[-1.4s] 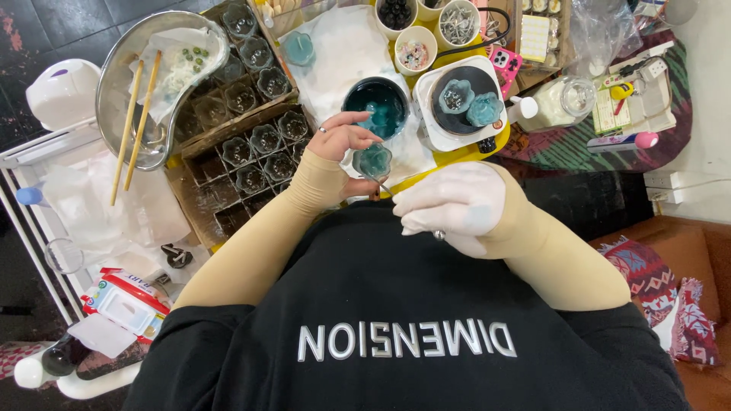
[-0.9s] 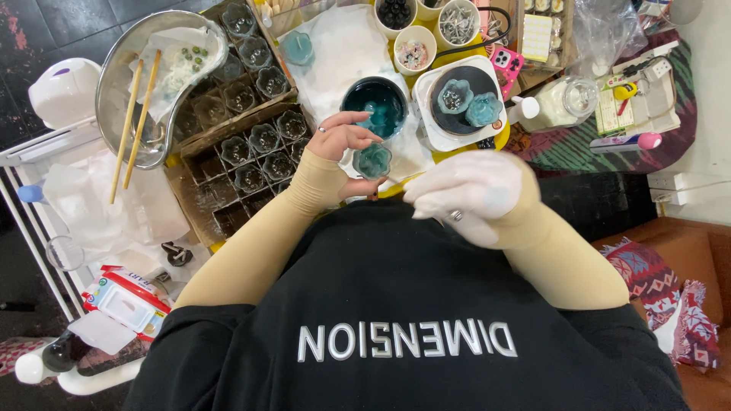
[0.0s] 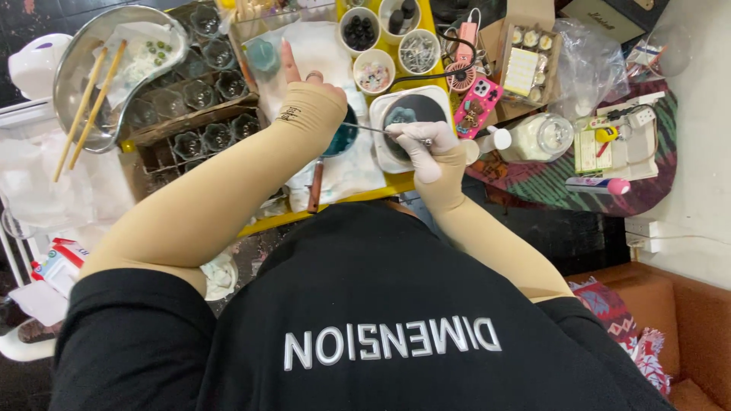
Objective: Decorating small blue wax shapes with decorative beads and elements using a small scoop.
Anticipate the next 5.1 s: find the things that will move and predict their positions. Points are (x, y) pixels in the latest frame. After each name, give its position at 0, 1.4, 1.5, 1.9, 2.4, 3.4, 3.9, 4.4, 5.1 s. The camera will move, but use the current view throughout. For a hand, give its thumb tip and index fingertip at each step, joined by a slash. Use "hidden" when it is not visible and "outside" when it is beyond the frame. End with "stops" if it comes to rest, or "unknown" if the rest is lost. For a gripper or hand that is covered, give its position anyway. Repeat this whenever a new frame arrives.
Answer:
thin metal scoop: (368, 128) (364, 131) (362, 131) (362, 130) (357, 131) (351, 143) (344, 144) (344, 152) (350, 162)
flower-shaped glass cup with blue wax: hidden hidden hidden hidden hidden (311, 131) (292, 127) (294, 164) (304, 165)
left hand: (322, 116)/(319, 113) (314, 107)/(309, 105) (315, 108)/(309, 107) (304, 112)/(309, 106) (309, 139)/(309, 99) (311, 151)/(315, 119) (299, 148)/(286, 115) (305, 182)/(279, 159) (299, 171)/(295, 175)
right hand: (402, 139)/(410, 137) (393, 147)/(398, 145) (388, 147)/(394, 145) (387, 142)/(393, 139) (377, 144)/(378, 140) (371, 166)/(374, 160) (365, 171)/(370, 167) (365, 176)/(372, 172) (373, 181)/(377, 176)

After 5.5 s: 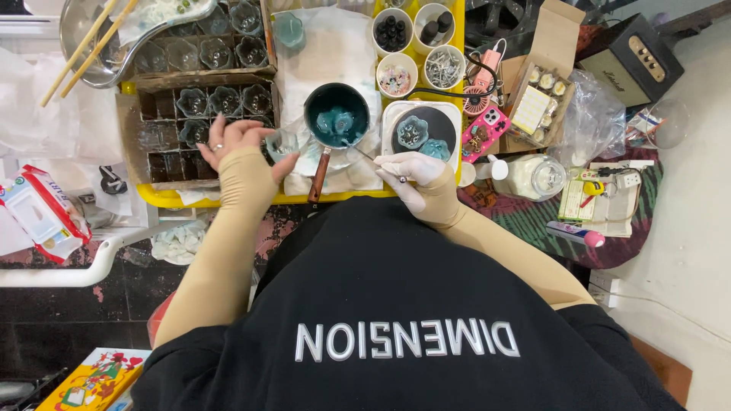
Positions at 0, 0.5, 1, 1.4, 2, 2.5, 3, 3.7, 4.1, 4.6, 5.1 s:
thin metal scoop: (361, 152) (376, 156) (395, 145) (382, 154) (388, 152) (357, 152) (346, 138) (369, 137) (404, 133) (484, 133) (493, 98)
flower-shaped glass cup with blue wax: (281, 145) (428, 93) (445, 120) (441, 122) (434, 97) stops
left hand: (297, 160)/(274, 140) (421, 124)/(432, 79) (431, 134)/(456, 113) (433, 136)/(451, 115) (357, 76)/(355, 51) (286, 88)/(283, 74) (268, 87)/(266, 71) (253, 86)/(252, 73) (264, 90)/(262, 76) (394, 138)/(404, 102) (437, 128)/(429, 92)
right hand: (382, 176)/(386, 171) (387, 187)/(385, 179) (399, 191)/(387, 179) (397, 189)/(390, 179) (407, 184)/(417, 186) (361, 198)/(364, 189) (359, 203)/(354, 192) (406, 167)/(408, 176) (455, 175)/(456, 183) (516, 156)/(523, 158) (528, 117)/(532, 110)

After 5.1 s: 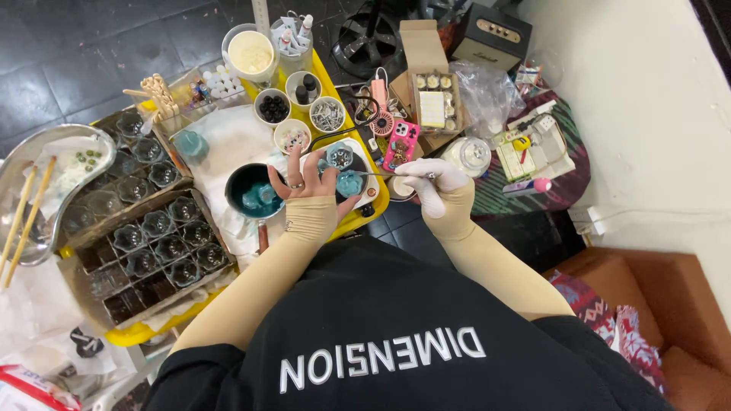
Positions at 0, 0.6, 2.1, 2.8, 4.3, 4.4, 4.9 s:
thin metal scoop: (375, 174) (375, 176) (371, 186) (288, 216) (197, 281) (198, 273) (202, 277)
flower-shaped glass cup with blue wax: (349, 183) (345, 189) (343, 205) (281, 216) (228, 238) stops
left hand: (355, 199)/(333, 177) (351, 212)/(329, 180) (347, 220)/(329, 198) (288, 226)/(252, 216) (233, 262)/(188, 236) stops
right hand: (409, 175)/(407, 171) (404, 170)/(403, 167) (409, 174)/(412, 171) (334, 220)/(337, 215) (230, 317)/(215, 312) (231, 311)/(229, 304) (254, 296)/(243, 311)

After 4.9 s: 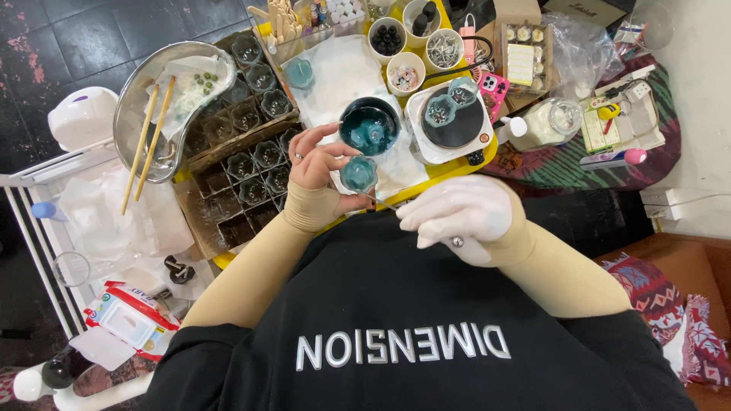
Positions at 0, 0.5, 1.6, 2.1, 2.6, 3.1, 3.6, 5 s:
thin metal scoop: (382, 202) (400, 180) (416, 132) (421, 130) (422, 122) (413, 127) (394, 140) (400, 149)
flower-shaped glass cup with blue wax: (359, 174) (357, 174) hidden hidden hidden hidden hidden (335, 165)
left hand: (374, 193)/(339, 164) (377, 193)/(340, 166) (358, 153)/(358, 115) (358, 127)/(359, 111) (349, 133)/(350, 107) (332, 133)/(351, 97) (338, 149)/(348, 102) (350, 180)/(324, 160)
right hand: (432, 227)/(428, 241) (463, 183)/(467, 191) (455, 131)/(458, 129) (456, 131)/(460, 129) (470, 122)/(470, 124) (451, 138)/(456, 139) (416, 160)/(426, 157) (426, 171)/(434, 171)

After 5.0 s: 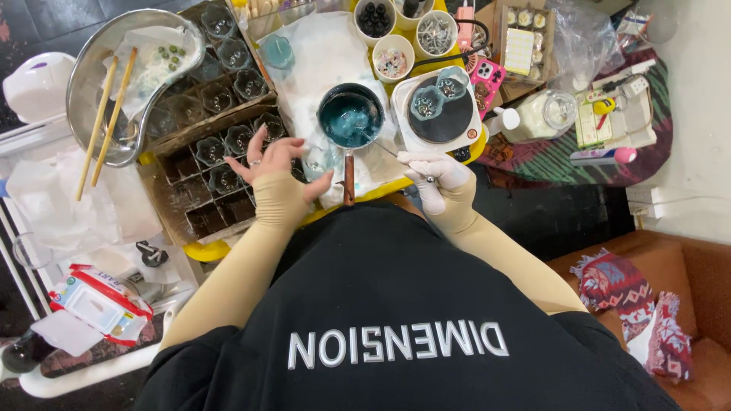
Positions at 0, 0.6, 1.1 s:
thin metal scoop: (383, 147) (404, 147) (412, 149)
flower-shaped glass cup with blue wax: (315, 160) (357, 168) (361, 172)
left hand: (331, 176)/(304, 154) (378, 176)/(341, 166) (382, 179)/(341, 172)
right hand: (409, 171)/(417, 171) (438, 166)/(445, 161) (451, 160)/(454, 156)

